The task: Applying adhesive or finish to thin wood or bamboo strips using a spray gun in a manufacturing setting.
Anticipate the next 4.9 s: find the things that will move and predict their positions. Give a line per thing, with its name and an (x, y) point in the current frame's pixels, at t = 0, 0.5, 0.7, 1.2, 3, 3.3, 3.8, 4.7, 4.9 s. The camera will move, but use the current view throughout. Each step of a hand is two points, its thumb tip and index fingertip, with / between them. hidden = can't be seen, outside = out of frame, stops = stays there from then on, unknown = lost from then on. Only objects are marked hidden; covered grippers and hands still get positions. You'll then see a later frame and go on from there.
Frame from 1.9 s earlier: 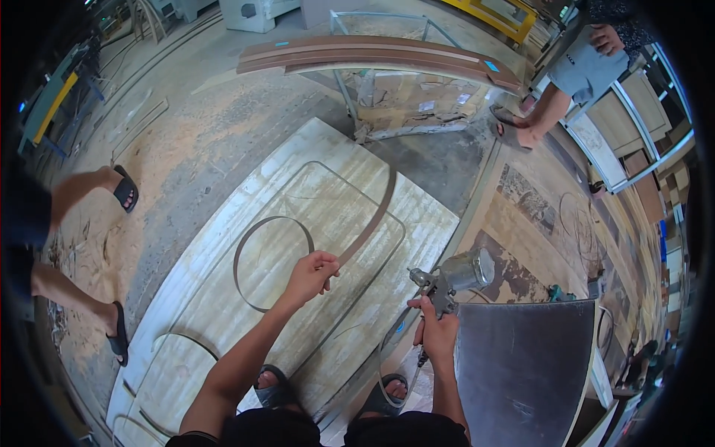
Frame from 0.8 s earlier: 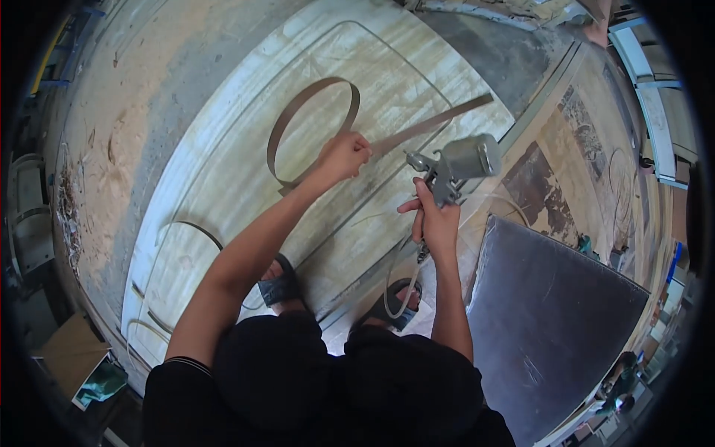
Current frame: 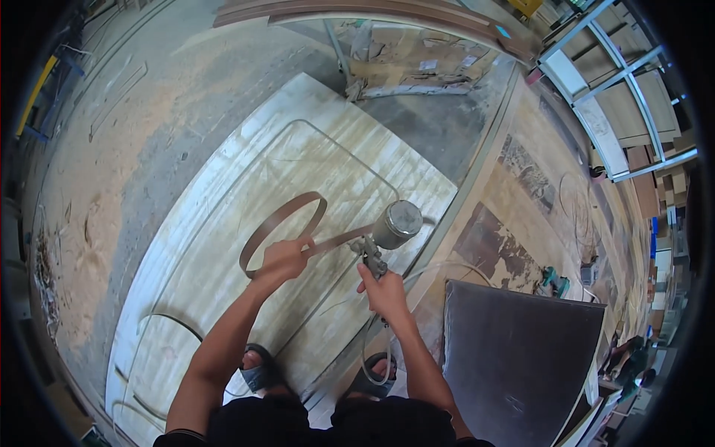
long thin brown edging strip: (288, 208) (281, 187) (262, 177) (286, 201) (270, 181) stops
metal spray gun with cup and hose: (379, 244) (408, 246) (412, 252) (422, 255) (419, 263) (433, 261) (415, 267) (404, 269) (427, 264)
left hand: (309, 253)/(310, 249) (305, 249)/(303, 250) (308, 248)/(308, 249) (313, 250)/(311, 248) (307, 255)/(309, 262) stops
right hand: (362, 264)/(364, 281) (379, 270)/(379, 285) (388, 273)/(385, 287) (400, 272)/(397, 289) (402, 280)/(405, 303) (410, 279)/(413, 300) (397, 287)/(400, 309) (383, 296)/(390, 317) (405, 286)/(409, 302)

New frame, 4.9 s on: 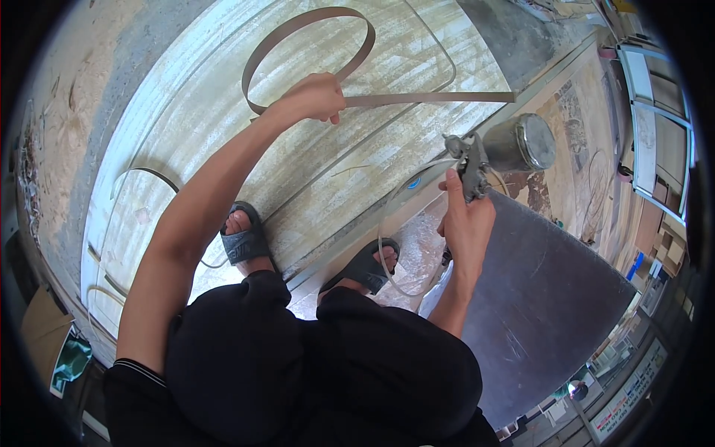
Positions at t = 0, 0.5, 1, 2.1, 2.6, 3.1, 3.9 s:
long thin brown edging strip: (315, 15) (318, 29) (318, 15) (253, 104) (259, 127) (256, 119) (259, 94)
metal spray gun with cup and hose: (484, 156) (468, 127) (437, 103) (447, 103) (448, 108) (440, 103) (461, 109)
left hand: (336, 105)/(334, 116) (355, 109)/(349, 114) (383, 112)/(373, 124) (206, 78)/(180, 101) (219, 115)/(215, 119) (214, 109)/(207, 121) (222, 97)/(213, 108)
right hand: (454, 171)/(446, 191) (439, 133)/(422, 132) (410, 103)/(396, 100) (426, 95)/(416, 90) (428, 97)/(419, 93) (417, 94)/(409, 89) (439, 98)/(426, 93)

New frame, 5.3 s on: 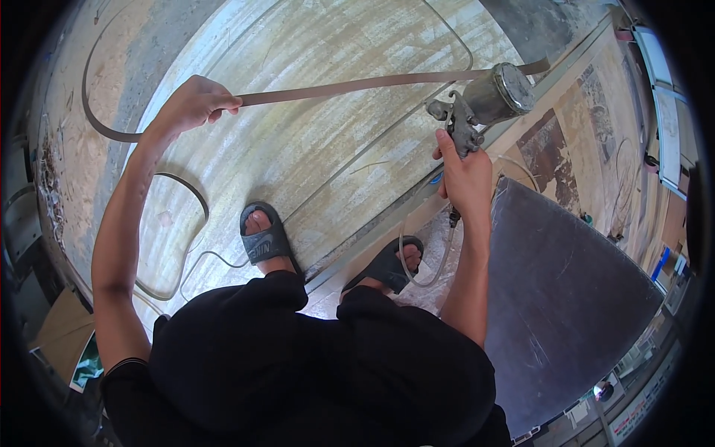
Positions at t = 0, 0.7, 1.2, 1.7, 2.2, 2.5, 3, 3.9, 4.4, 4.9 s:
long thin brown edging strip: (268, 97) (267, 98) (265, 100) (267, 100) (263, 103) (263, 103) (262, 105) stops
metal spray gun with cup and hose: (470, 114) (476, 118) (486, 123) (493, 125) (470, 124) (471, 125) (452, 122) (428, 118) (426, 119) (395, 118)
left hand: (239, 100)/(231, 111) (240, 102)/(231, 113) (238, 102)/(231, 116) (238, 103)/(231, 118) (238, 105)/(232, 118) (238, 107)/(232, 119) (239, 107)/(235, 120) (238, 115)/(233, 126) stops
right hand: (442, 131)/(441, 159) (447, 137)/(444, 164) (453, 142)/(453, 169) (459, 143)/(458, 171) (439, 149)/(439, 176) (436, 148)/(435, 176) (420, 149)/(421, 179) (395, 155)/(404, 182) (395, 154)/(401, 181) (363, 161)/(374, 189)

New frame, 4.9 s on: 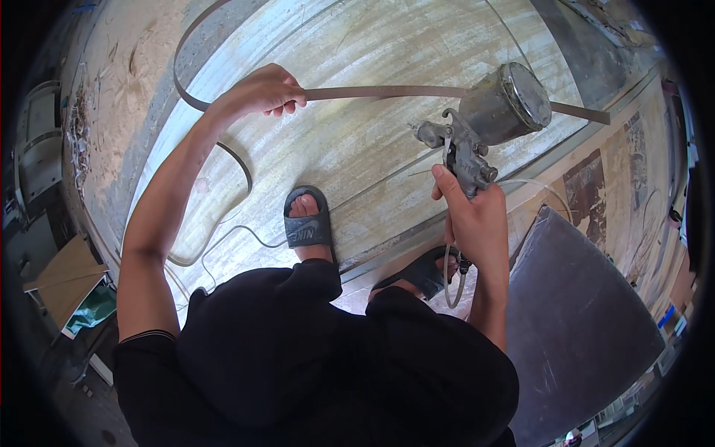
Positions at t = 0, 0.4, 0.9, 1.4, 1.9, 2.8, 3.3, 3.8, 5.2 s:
long thin brown edging strip: (327, 93) (321, 94) (325, 94) (325, 97) (325, 97) (319, 57) (417, 89) (467, 97) (466, 107)
metal spray gun with cup and hose: (474, 132) (449, 132) (470, 132) (491, 137) (573, 181) (585, 186) (581, 188) (571, 169) (495, 114)
left hand: (304, 99)/(295, 105) (297, 100)/(289, 107) (300, 100)/(293, 106) (300, 101)/(291, 109) (295, 101)/(286, 109) (276, 61)/(276, 73) (389, 86)/(384, 96) (447, 105)/(439, 112) (421, 102)/(422, 89)
right hand: (438, 167)/(440, 196) (418, 172)/(420, 199) (435, 166)/(439, 193) (460, 168)/(461, 192) (544, 188)/(528, 194) (560, 186)/(546, 194) (554, 189)/(540, 200) (546, 171)/(536, 173) (474, 110)/(463, 104)

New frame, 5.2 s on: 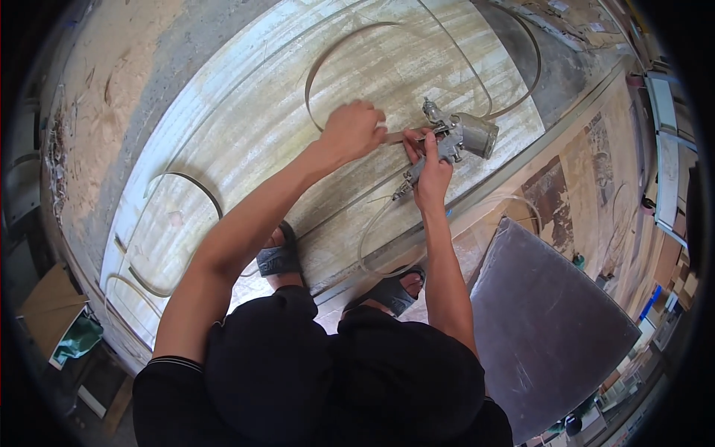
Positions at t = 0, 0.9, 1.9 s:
long thin brown edging strip: (425, 133) (487, 121) (422, 134)
metal spray gun with cup and hose: (452, 137) (443, 138) (489, 178)
left hand: (381, 132)/(382, 119) (272, 67)/(276, 62) (208, 135)/(209, 120)
right hand: (432, 136)/(422, 131) (418, 135)/(407, 132) (468, 197)/(458, 202)

